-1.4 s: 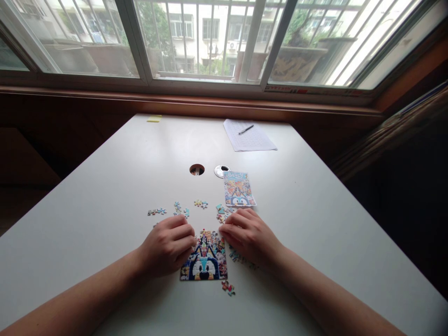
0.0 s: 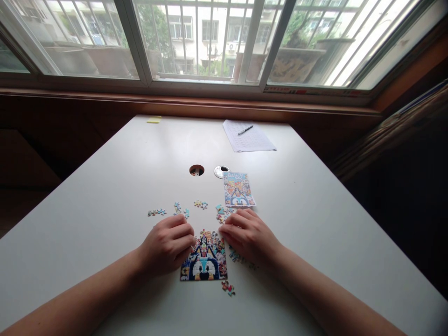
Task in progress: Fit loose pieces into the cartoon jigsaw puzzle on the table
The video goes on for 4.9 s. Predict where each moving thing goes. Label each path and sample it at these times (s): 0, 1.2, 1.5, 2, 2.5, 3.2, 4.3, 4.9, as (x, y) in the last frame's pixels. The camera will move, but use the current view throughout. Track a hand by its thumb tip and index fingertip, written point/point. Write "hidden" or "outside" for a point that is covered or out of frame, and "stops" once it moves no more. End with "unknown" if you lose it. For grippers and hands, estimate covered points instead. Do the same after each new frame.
partly assembled cartoon jigsaw puzzle: (204, 257) (204, 257) (204, 257) (204, 257) (204, 257) (203, 256) (201, 246) (200, 247)
left hand: (194, 241)/(195, 247) (196, 242)/(205, 240) (197, 242)/(208, 238) (197, 242)/(209, 238) (197, 242)/(207, 239) (197, 239)/(207, 236) (194, 232)/(205, 228) (193, 232)/(204, 229)

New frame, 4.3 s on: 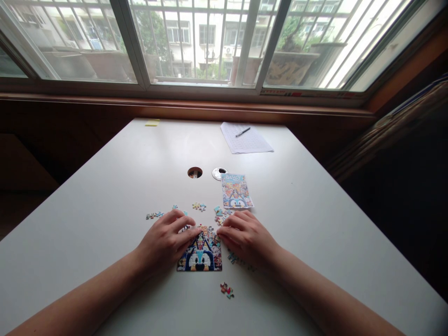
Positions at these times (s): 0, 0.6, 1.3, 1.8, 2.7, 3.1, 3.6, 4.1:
left hand: (192, 235)/(203, 230) (192, 234)/(202, 231) (192, 234)/(202, 232) (182, 226)/(187, 234) (173, 217)/(173, 230) (172, 216)/(172, 231) (175, 218)/(174, 232) (176, 220)/(174, 234)
right hand: (223, 234)/(219, 235) (223, 234)/(220, 235) (223, 235)/(219, 235) (229, 226)/(225, 228) (236, 213)/(232, 216) (235, 214)/(231, 217) (231, 218)/(227, 220) (230, 220)/(225, 221)

